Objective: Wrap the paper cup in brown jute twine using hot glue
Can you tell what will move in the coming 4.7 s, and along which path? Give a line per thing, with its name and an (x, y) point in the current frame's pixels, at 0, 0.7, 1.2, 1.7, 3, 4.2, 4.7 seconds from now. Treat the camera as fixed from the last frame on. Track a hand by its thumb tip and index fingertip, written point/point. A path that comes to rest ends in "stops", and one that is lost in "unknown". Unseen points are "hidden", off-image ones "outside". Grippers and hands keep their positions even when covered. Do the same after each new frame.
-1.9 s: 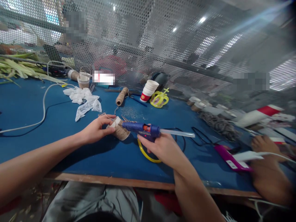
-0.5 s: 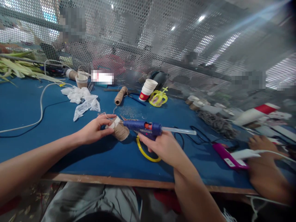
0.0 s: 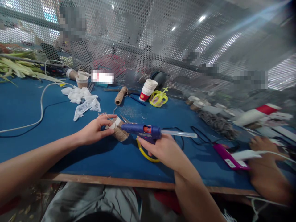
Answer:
blue hot glue gun: (143, 131) (146, 127) (146, 125) (147, 127) (143, 133) (147, 126) (146, 129)
right hand: (140, 135)/(142, 145) (141, 132)/(148, 143) (141, 133)/(149, 145) (140, 134)/(147, 143) (139, 139)/(141, 147) (141, 133)/(146, 142) (141, 136)/(146, 146)

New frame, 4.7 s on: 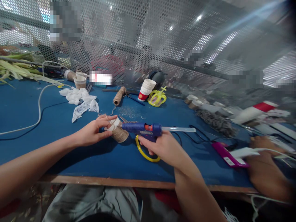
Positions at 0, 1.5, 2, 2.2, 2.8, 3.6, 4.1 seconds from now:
blue hot glue gun: (144, 129) (144, 126) (154, 110) (150, 107) (142, 114) stops
right hand: (139, 136)/(144, 146) (138, 133)/(142, 141) (147, 116)/(149, 121) (145, 109)/(146, 116) (110, 112)/(117, 118) (128, 113)/(130, 116) (126, 115)/(129, 119)

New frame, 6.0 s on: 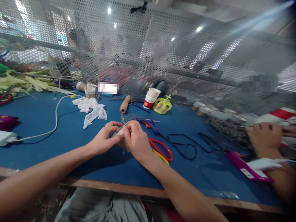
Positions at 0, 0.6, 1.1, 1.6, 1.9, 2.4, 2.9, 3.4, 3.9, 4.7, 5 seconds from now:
twine-wrapped paper cup: (123, 139) (124, 141) (122, 140) (128, 142) (129, 143) (130, 146) (134, 158) (128, 136) (123, 135) stops
blue hot glue gun: (148, 123) (148, 123) (148, 123) (149, 123) (147, 121) (143, 112) (121, 109) (151, 116) (145, 130) (145, 132) (144, 134)
left hand: (122, 136)/(121, 139) (121, 133)/(119, 140) (122, 137)/(118, 140) (124, 140)/(119, 143) (124, 140)/(120, 143) (125, 144)/(121, 147) (128, 156)/(123, 157) (123, 135)/(119, 138) (120, 133)/(116, 137) stops
right hand: (126, 127)/(126, 130) (127, 127)/(127, 130) (124, 129)/(125, 132) (155, 124)/(157, 126) (147, 125)/(148, 123) (136, 123)/(133, 122) (120, 122)/(116, 123) (143, 124)/(144, 126) (142, 136)/(147, 145) (143, 137)/(141, 142) (142, 140)/(140, 142)

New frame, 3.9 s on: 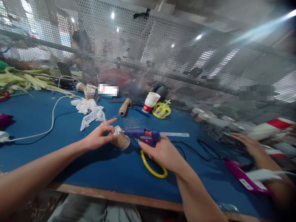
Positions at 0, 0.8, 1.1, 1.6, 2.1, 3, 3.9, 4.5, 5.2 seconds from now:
right hand: (140, 141)/(144, 150) (140, 142)/(139, 147) (140, 145)/(137, 147) (142, 142)/(139, 146) (142, 143)/(147, 153) (142, 141)/(149, 151) (142, 143)/(147, 153) (142, 144)/(146, 153) (142, 140)/(152, 152)

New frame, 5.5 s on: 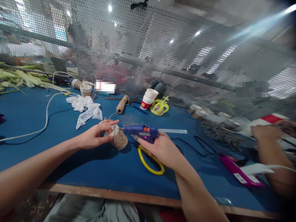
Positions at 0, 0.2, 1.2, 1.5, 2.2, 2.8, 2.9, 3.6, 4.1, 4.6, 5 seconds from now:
blue hot glue gun: (143, 131) (143, 133) (142, 130) (143, 129) (144, 130) (143, 130) (143, 130) (143, 130) (152, 117) (143, 119) (144, 121)
left hand: (115, 137)/(109, 140) (115, 137)/(109, 140) (115, 137)/(109, 140) (114, 137)/(109, 140) (114, 138)/(109, 141) (114, 138)/(109, 141) (114, 138)/(109, 141) (115, 138)/(109, 141) (115, 138)/(110, 141) (115, 139)/(110, 141) (115, 140)/(117, 140)
right hand: (140, 138)/(148, 149) (139, 140)/(145, 149) (137, 136)/(150, 149) (137, 136)/(151, 149) (139, 137)/(152, 152) (139, 138)/(151, 149) (139, 138)/(151, 149) (139, 136)/(150, 148) (147, 121)/(149, 125) (141, 118)/(142, 117) (109, 125)/(111, 132)

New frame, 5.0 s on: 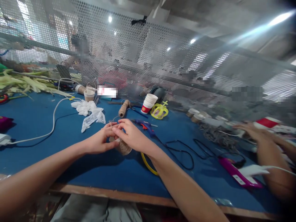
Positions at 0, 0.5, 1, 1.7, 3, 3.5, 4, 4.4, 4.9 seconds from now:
twine-wrapped paper cup: (123, 146) (126, 146) (128, 150) (129, 149) (128, 144) (123, 147) stops
left hand: (119, 143)/(120, 143) (120, 142)/(116, 146) (121, 145)/(115, 148) (120, 147)/(116, 150) (120, 149)/(119, 142) (124, 146)/(121, 146) (123, 146)/(119, 147) (123, 145)/(118, 146) (123, 145)/(121, 142)
right hand: (114, 129)/(115, 135) (130, 130)/(133, 132) (133, 134)/(136, 136) (132, 133)/(135, 134) (131, 133)/(134, 134) (124, 138)/(126, 140) (127, 137)/(128, 139) (126, 136)/(128, 138) (126, 135)/(128, 137)

